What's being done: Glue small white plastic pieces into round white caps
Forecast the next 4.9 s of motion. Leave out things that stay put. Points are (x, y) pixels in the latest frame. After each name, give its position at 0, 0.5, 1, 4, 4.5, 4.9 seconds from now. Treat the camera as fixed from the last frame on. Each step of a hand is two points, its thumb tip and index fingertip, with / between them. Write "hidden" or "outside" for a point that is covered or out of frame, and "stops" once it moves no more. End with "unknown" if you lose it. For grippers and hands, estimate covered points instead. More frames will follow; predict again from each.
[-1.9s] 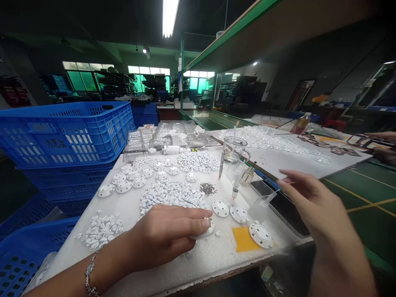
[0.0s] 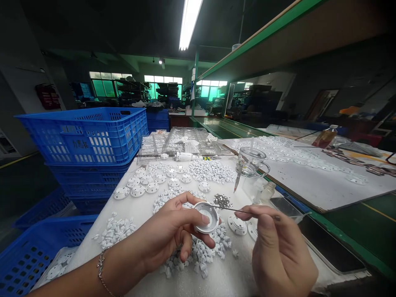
round white cap: (205, 218) (202, 213) (202, 210) hidden (232, 237) (233, 238)
left hand: (211, 217)/(199, 205) (208, 215)/(195, 202) (208, 213)/(195, 203) (164, 164)/(162, 166) (233, 226)/(237, 227) (235, 232)/(234, 229)
right hand: (260, 216)/(251, 209) (248, 221)/(239, 215) unknown

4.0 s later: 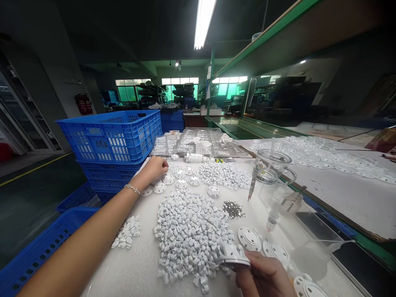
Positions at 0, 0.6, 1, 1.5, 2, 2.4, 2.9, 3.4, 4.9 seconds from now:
round white cap: hidden (236, 253) (238, 255) (244, 256) (235, 241) (225, 219) (216, 207) (230, 236) (214, 219)
translucent glue squeeze bottle: (311, 258) (311, 258) (311, 258) (311, 258) (322, 274) (366, 272) (286, 199) (258, 198) (276, 235)
left hand: (172, 165)/(169, 167) (236, 242)/(240, 243) (239, 249)/(239, 245) (238, 266)/(240, 255) (223, 247)/(230, 246) (230, 219)/(217, 209) (219, 204)/(208, 198) (240, 249)/(228, 235) (218, 216)/(210, 208)

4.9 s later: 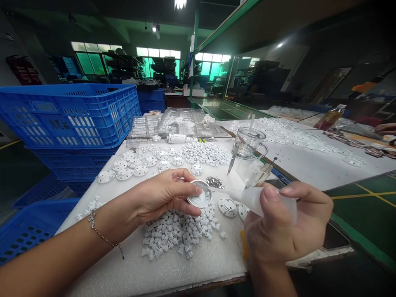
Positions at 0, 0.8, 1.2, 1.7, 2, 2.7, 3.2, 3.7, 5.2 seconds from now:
round white cap: (199, 194) (200, 195) (192, 184) (199, 194) (199, 193) (196, 192) (197, 196) (200, 200) (205, 208)
translucent glue squeeze bottle: (267, 202) (269, 204) (290, 203) (265, 201) (266, 200) (304, 197) (273, 216) stops
thin metal rod: hidden hidden hidden hidden hidden hidden hidden (268, 159) (245, 206)
left hand: (203, 191)/(196, 184) (203, 193)/(197, 186) (196, 182)/(189, 177) (202, 191)/(197, 186) (201, 191)/(196, 185) (202, 190)/(193, 184) (206, 193)/(195, 187) (206, 197)/(198, 191) (209, 204)/(202, 194)
right hand: (264, 185)/(281, 192) (267, 189)/(286, 194) (297, 191)/(309, 206) (264, 186)/(278, 191) (267, 185)/(282, 189) (305, 193)/(324, 196) (277, 211)/(289, 209) (267, 162)/(270, 164) (255, 210)/(248, 207)

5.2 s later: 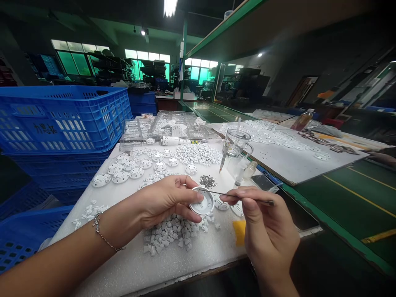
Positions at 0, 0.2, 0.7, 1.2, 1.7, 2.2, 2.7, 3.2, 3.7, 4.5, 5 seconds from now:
round white cap: (202, 201) (202, 201) (198, 195) (196, 192) (211, 206) (225, 216) (212, 220) (210, 218) (197, 206) (198, 209) (200, 215)
thin metal rod: (235, 196) (238, 197) (269, 149) (266, 154) hidden hidden hidden hidden hidden hidden hidden
small white plastic piece: hidden hidden hidden hidden hidden hidden hidden (194, 153) (201, 199) hidden hidden
left hand: (205, 198)/(198, 190) (205, 197)/(198, 190) (201, 191)/(194, 186) (201, 188)/(192, 183) (217, 213)/(207, 200) (222, 210)/(220, 179) (192, 161)/(190, 157) (196, 162)/(194, 163) (205, 204)/(199, 199) (198, 217)/(204, 206) (194, 221)/(202, 213)
right hand: (243, 198)/(238, 195) (245, 199)/(242, 195) (279, 146)/(278, 149) (268, 145)/(269, 153) (218, 216)/(212, 207) (224, 215)/(217, 224) (219, 220)/(212, 224) (216, 219)/(211, 218) (204, 211)/(202, 202) (208, 214)/(215, 205) (255, 210)/(268, 203)

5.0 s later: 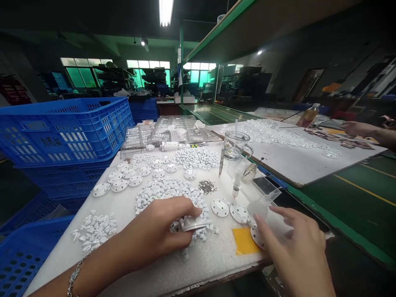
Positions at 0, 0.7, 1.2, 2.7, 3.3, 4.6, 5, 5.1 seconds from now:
round white cap: (194, 224) (179, 198) (178, 195) (181, 199) (179, 196) (180, 199) (183, 204) (183, 206)
translucent glue squeeze bottle: (260, 211) (266, 200) (230, 186) (223, 189) (258, 190) (224, 222) stops
thin metal rod: hidden hidden hidden hidden hidden (250, 157) (240, 196) (220, 199)
left hand: (188, 230)/(196, 221) (185, 195)/(172, 192) (183, 193)/(171, 191) (185, 195)/(174, 193) (183, 193)/(170, 191) (185, 196)/(174, 196) (187, 202)/(176, 199) (188, 203)/(177, 200)
right hand: (254, 216)/(269, 208) (257, 193)/(265, 175) (226, 177)/(235, 172) (224, 182)/(232, 180) (260, 181)/(267, 179) (258, 154)/(264, 159) (273, 202)/(266, 192) (250, 204)/(241, 200)

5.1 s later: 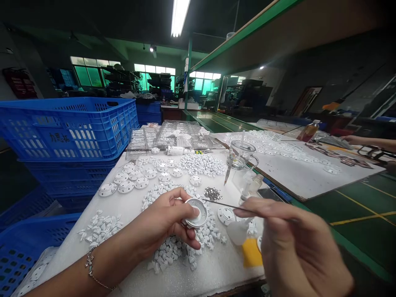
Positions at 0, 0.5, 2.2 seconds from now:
thin metal rod: (240, 209) (225, 207) hidden
right hand: (271, 216)/(263, 212) (244, 211)/(238, 206) unknown

